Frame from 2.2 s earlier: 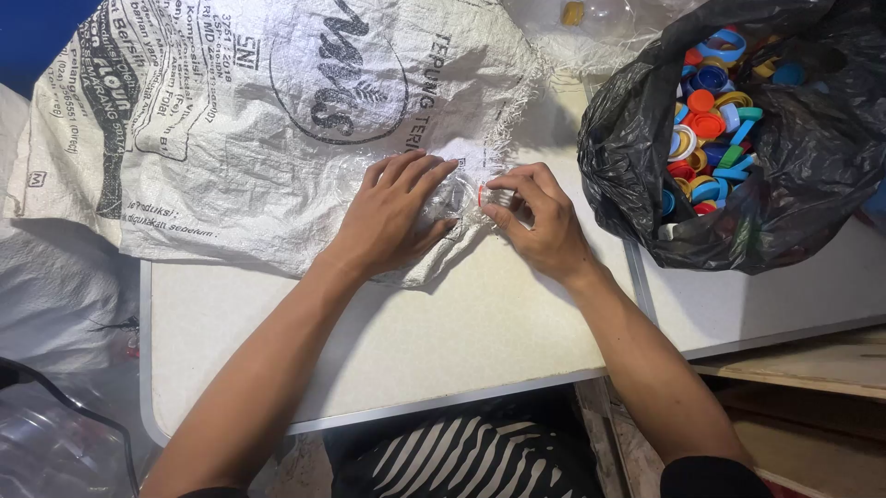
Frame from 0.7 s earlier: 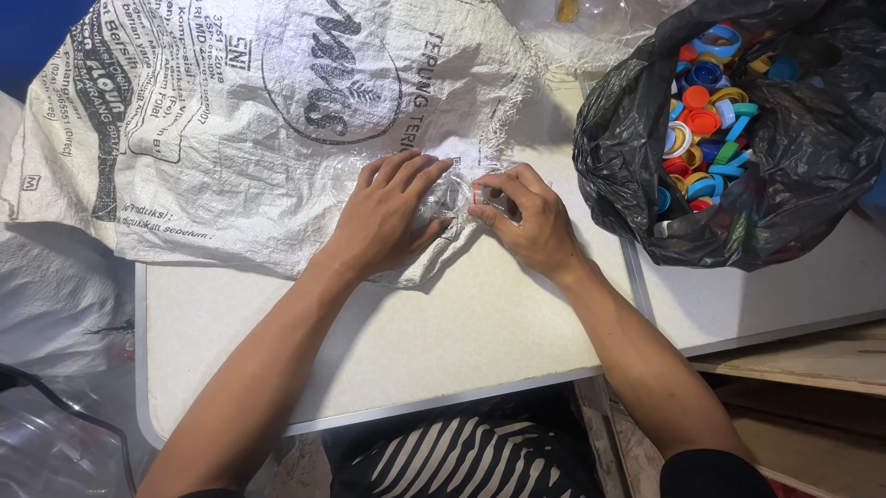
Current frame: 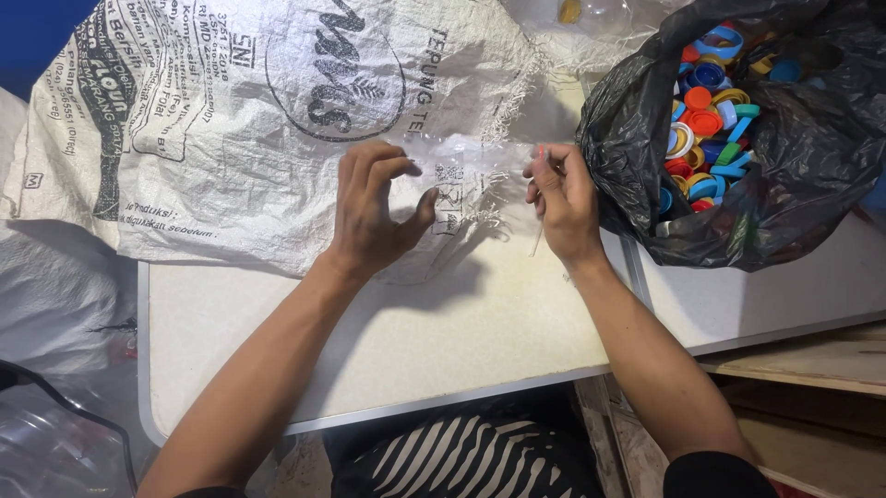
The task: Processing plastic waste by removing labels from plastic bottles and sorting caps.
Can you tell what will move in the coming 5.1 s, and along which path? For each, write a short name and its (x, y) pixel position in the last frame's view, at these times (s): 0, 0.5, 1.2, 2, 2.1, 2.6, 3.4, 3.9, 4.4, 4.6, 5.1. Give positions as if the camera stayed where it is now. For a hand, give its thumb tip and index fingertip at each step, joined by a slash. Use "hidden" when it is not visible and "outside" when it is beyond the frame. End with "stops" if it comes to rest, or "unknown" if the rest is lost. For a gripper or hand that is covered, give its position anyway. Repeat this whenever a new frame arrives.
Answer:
white woven flour sack: (280, 129) (279, 129) (276, 127) (270, 122) (270, 122) (270, 123) (266, 124) stops
clear plastic bottle with red neck ring: (471, 160) (488, 160) (495, 156) (503, 166) (503, 166) (503, 168) (486, 180) (481, 173) (477, 175) (475, 181) (470, 188)
left hand: (433, 188)/(412, 166) (449, 228)/(444, 209) (388, 161)/(383, 171) (386, 175)/(380, 173) (386, 174)/(377, 172) (385, 171)/(376, 171) (393, 169)/(381, 172) (398, 172)/(384, 172) (396, 169)/(383, 171) (398, 166)/(383, 172) (408, 168)/(392, 176)
right hand: (538, 160)/(534, 163) (564, 149)/(547, 163) (583, 156)/(567, 168) (580, 163)/(570, 170) (579, 164)/(569, 171) (577, 168)/(570, 173) (556, 185)/(559, 184) (548, 174)/(544, 178) (539, 177)/(536, 181) (533, 180)/(535, 186) (520, 189)/(529, 193)

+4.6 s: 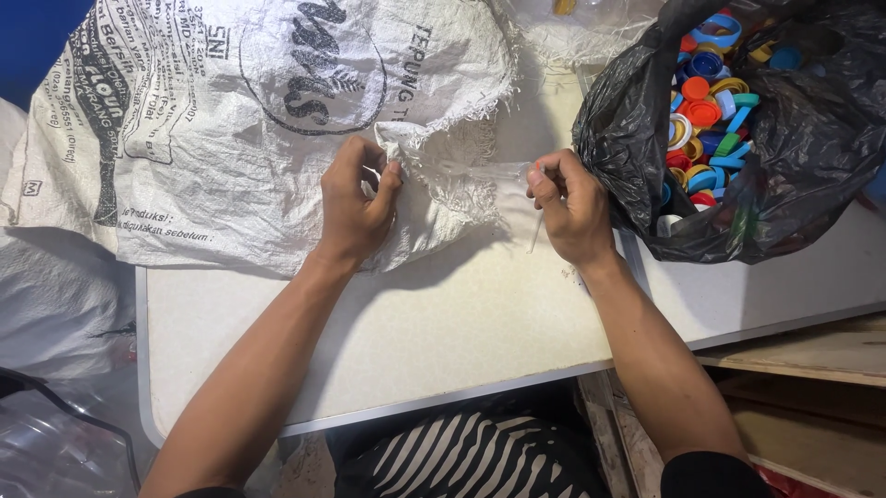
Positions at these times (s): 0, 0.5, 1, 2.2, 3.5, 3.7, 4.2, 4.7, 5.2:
clear plastic bottle with red neck ring: (473, 174) (468, 182) (473, 178) (495, 181) hidden hidden hidden hidden hidden
left hand: (395, 161)/(380, 167) (405, 163)/(389, 171) (389, 154)/(381, 152) (429, 186)/(429, 179) (446, 224)/(442, 197) (449, 220)/(443, 199) stops
right hand: (532, 172)/(535, 178) (519, 182)/(529, 186) (523, 192)/(533, 193) (546, 190)/(557, 187) (488, 220)/(484, 201) (488, 221)/(489, 180) (483, 223)/(484, 198) (485, 222)/(498, 142) (480, 225)/(470, 191)

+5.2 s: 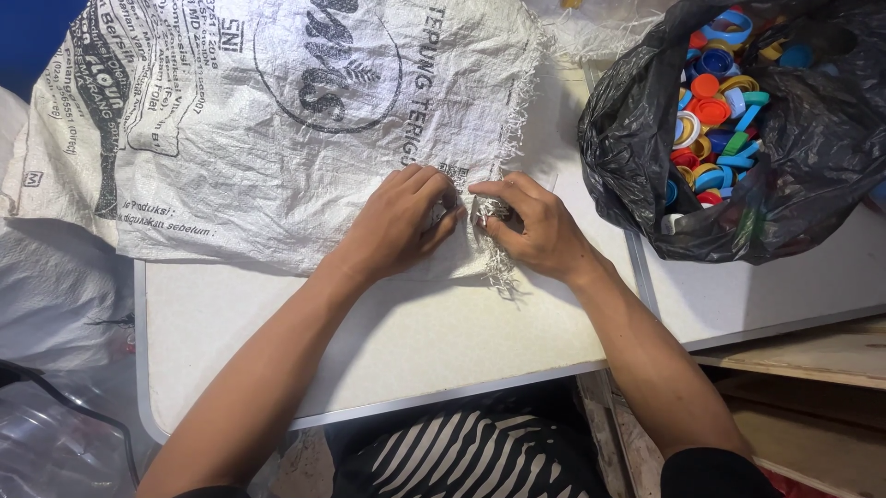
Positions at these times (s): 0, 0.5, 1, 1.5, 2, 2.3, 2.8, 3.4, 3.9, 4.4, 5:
left hand: (458, 216)/(443, 195) (458, 216)/(443, 195) (458, 217)/(443, 196) (455, 214)/(444, 195) (458, 215)/(443, 195) (459, 215)/(444, 196) (458, 216)/(444, 197) (456, 217)/(443, 198) (449, 217)/(446, 195) (440, 191)/(434, 189) (451, 208)/(440, 199)
right hand: (483, 222)/(473, 188) (482, 222)/(473, 188) (485, 223)/(474, 189) (487, 224)/(476, 187) (485, 225)/(475, 189) (486, 224)/(476, 189) (487, 225)/(477, 190) (489, 225)/(481, 190) (498, 217)/(493, 199) (508, 200)/(517, 176) (571, 41)/(567, 10)

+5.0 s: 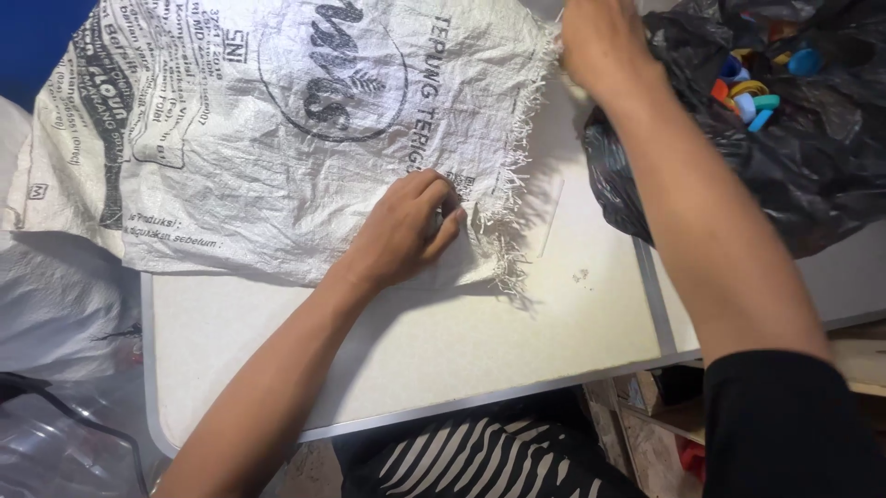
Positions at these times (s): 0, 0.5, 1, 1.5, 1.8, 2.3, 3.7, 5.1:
clear plastic bottle with yellow neck ring: hidden hidden hidden (473, 132) (461, 167) (462, 171) (453, 173) (453, 172)
yellow bottle cap: hidden hidden hidden (562, 129) (545, 159) (543, 164) (532, 166) (535, 165)
left hand: (460, 215)/(448, 207) (461, 214)/(446, 206) (466, 214)/(449, 202) (444, 193)/(404, 180) (448, 192)/(396, 129) (437, 182)/(415, 160) (465, 206)/(453, 147) (455, 204)/(450, 144)
right hand: (580, 38)/(575, 6) (584, 8)/outside outside/(691, 1) (568, 106)/(563, 129) (546, 136)/(544, 157) (542, 141)/(538, 158) (522, 167)/(525, 161) (523, 171)/(534, 151)

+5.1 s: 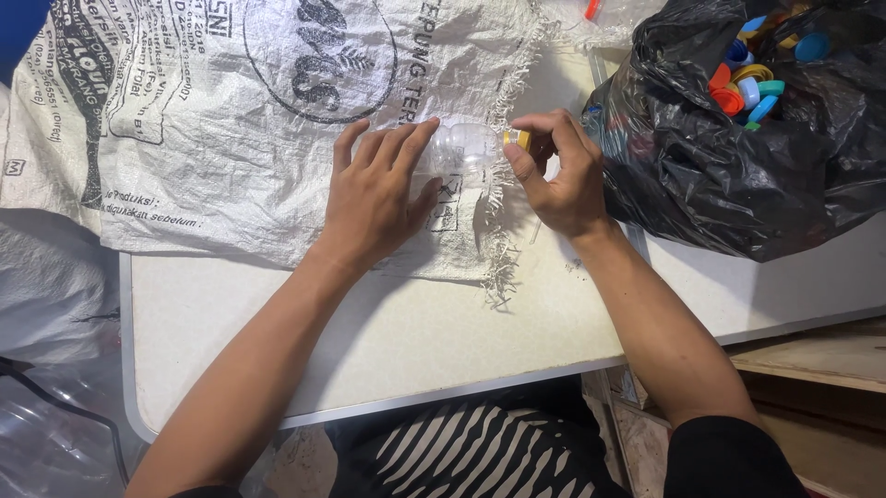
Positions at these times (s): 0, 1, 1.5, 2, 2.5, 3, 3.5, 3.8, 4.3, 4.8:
yellow bottle cap: (519, 140) (547, 122) (564, 107) (516, 164) (516, 164) (516, 165) (574, 124) (731, 67) (738, 73) (744, 80)
right hand: (507, 146)/(519, 126) (531, 130)/(543, 104) (550, 123)/(558, 91) (537, 129)/(542, 107) (539, 125)/(526, 107) (510, 160)/(509, 136) (577, 121)/(579, 101) (757, 65)/(759, 45) (764, 90)/(775, 69) (483, 163)/(495, 117)

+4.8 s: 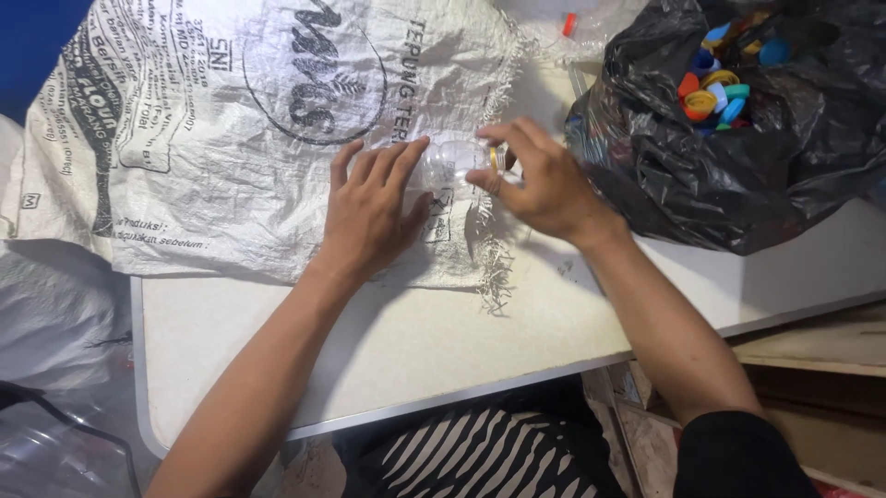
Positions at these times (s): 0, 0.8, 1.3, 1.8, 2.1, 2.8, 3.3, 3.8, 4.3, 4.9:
clear plastic bottle with yellow neck ring: (426, 163) (456, 134) (474, 125) (481, 145) (495, 163) hidden hidden hidden hidden hidden
left hand: (427, 197)/(420, 134) (428, 193)/(395, 148) (445, 201)/(415, 163) (423, 184)/(433, 167) (357, 145)/(366, 149) (380, 174)/(393, 151) (403, 179)/(404, 180) (418, 190)/(411, 186) stops
right hand: (470, 181)/(480, 139) (532, 126)/(519, 125) (558, 113)/(541, 111) (575, 111)/(552, 121) (571, 109)/(545, 126) (514, 136)/(518, 135) (488, 176)/(496, 147) (495, 178)/(500, 148) stops

